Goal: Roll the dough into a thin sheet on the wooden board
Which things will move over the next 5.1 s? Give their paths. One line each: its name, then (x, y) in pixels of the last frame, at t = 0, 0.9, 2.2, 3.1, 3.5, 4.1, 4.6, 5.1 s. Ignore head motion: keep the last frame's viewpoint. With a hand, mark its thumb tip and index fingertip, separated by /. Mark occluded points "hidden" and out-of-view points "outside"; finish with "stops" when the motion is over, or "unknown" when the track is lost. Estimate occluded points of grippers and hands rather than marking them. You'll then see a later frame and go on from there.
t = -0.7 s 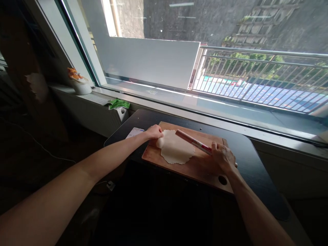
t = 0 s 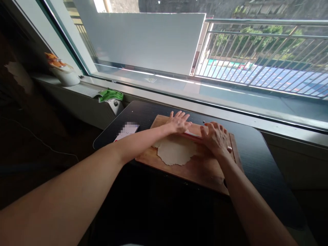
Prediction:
left hand: (190, 125)/(187, 118) (186, 124)/(187, 118) (187, 122)/(187, 116) (187, 120)/(187, 113) (186, 123)/(187, 115) (186, 117)/(187, 110) (184, 119)/(185, 112) (188, 125)/(188, 123)
right hand: (202, 129)/(204, 126) (202, 127)/(204, 123) (204, 125)/(206, 121) (202, 123)/(204, 118) (200, 126)/(202, 120) (202, 124)/(206, 119) (198, 125)/(202, 120) (204, 125)/(206, 128)

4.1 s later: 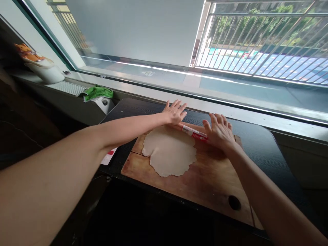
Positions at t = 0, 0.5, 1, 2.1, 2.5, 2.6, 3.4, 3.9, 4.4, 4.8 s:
wooden rolling pin with red and white label: (201, 136) (199, 137) (202, 136) (212, 152) (212, 152) (212, 152) (210, 151) (210, 151) (203, 155) (201, 142)
flat sheet of pale dough: (171, 151) (171, 151) (171, 151) (179, 154) (178, 153) (178, 153) (179, 153) (176, 151) (179, 151) (179, 151)
left hand: (184, 114)/(185, 106) (182, 117)/(182, 108) (185, 127)/(186, 124) (160, 165)/(164, 164) (159, 170)/(164, 165) (158, 169)/(160, 167) (167, 177)/(170, 176) (179, 190)/(187, 189) (190, 143)/(191, 133) (190, 127)/(187, 123)
right hand: (203, 123)/(207, 116) (198, 125)/(203, 118) (206, 124)/(208, 127) (227, 151)/(223, 155) (227, 151)/(223, 156) (227, 151)/(223, 156) (226, 151)/(223, 155) (227, 151)/(224, 155) (208, 145)/(208, 143) (205, 134)/(206, 129)

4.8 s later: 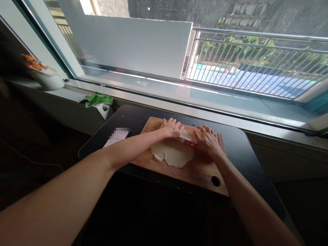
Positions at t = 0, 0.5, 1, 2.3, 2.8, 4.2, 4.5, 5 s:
wooden rolling pin with red and white label: (192, 142) (193, 144) (164, 145) (165, 138) (164, 138) (184, 143) (194, 149) (194, 152)
left hand: (183, 129)/(180, 127) (180, 130)/(177, 131) (155, 136)/(155, 136) (152, 130)/(151, 124) (151, 130)/(150, 124) (167, 144)/(165, 140) (189, 141)/(188, 136) (189, 138)/(190, 130)
right hand: (194, 135)/(195, 131) (200, 131)/(199, 136) (173, 129)/(174, 133) (166, 120)/(168, 116) (166, 119)/(169, 115) (192, 134)/(192, 141) (206, 146)/(205, 152) (201, 143)/(201, 139)

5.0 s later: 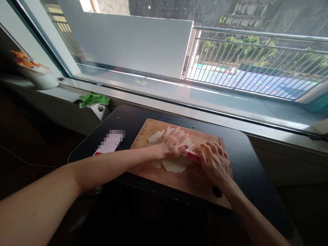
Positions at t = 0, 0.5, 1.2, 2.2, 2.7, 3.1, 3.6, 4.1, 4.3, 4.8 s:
wooden rolling pin with red and white label: (194, 156) (195, 155) (195, 143) (196, 146) (196, 142) (208, 140) (214, 144) stops
flat sheet of pale dough: (172, 155) (172, 155) (172, 155) (172, 155) (172, 155) (172, 146) (164, 150) stops
left hand: (188, 141)/(189, 132) (187, 141)/(189, 133) (186, 126)/(186, 119) (184, 123)/(184, 118) (178, 111)/(176, 107) (166, 134)/(161, 131) (148, 142)/(150, 135) (160, 175)/(163, 172) (162, 172)/(161, 172) (161, 179)/(164, 179)
right hand: (201, 146)/(201, 141) (201, 142)/(201, 138) (203, 131)/(206, 128) (202, 132)/(203, 128) (208, 129)/(209, 127) (207, 146)/(209, 141) (212, 148)/(217, 144) (212, 149)/(217, 145) (212, 149)/(218, 143) (211, 150)/(215, 148)

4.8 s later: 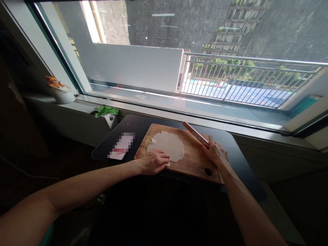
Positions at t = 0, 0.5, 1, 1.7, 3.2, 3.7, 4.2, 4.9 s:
wooden rolling pin with red and white label: (204, 142) (184, 149) (184, 146) (185, 147) (186, 146) (185, 143) stops
left hand: (166, 166)/(168, 167) (173, 135)/(174, 133) (175, 129)/(172, 130) (174, 146)/(176, 140) (175, 135)/(176, 130) (175, 132)/(176, 127) (174, 128)/(174, 124) (174, 130)/(175, 127)
right hand: (203, 145)/(206, 145) (186, 143)/(186, 143) (188, 133)/(187, 135) (184, 140)/(183, 140) (182, 138)/(181, 132) (184, 133)/(185, 129) (186, 129)/(188, 126) (185, 132)/(186, 130)

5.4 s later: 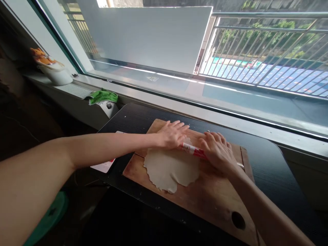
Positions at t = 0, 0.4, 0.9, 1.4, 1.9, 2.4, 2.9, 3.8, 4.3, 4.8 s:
wooden rolling pin with red and white label: (201, 153) (200, 147) (199, 148) (202, 146) (202, 154) (203, 151) (201, 151) (200, 154) (199, 155) (195, 163)
left hand: (186, 134)/(189, 125) (186, 127)/(187, 119) (185, 129)/(188, 122) (186, 130)/(189, 123) (186, 131)/(186, 126) (187, 131)/(188, 124) (187, 129)/(188, 122) (186, 132)/(188, 125) (186, 135)/(187, 127) (177, 147)/(179, 136)
right hand: (202, 138)/(203, 132) (204, 131)/(206, 128) (202, 133)/(203, 130) (207, 126)/(210, 125) (207, 141)/(206, 135) (205, 139)/(205, 136) (204, 139)/(206, 133) (201, 142)/(203, 135) (200, 146)/(203, 138) (192, 166)/(198, 151)

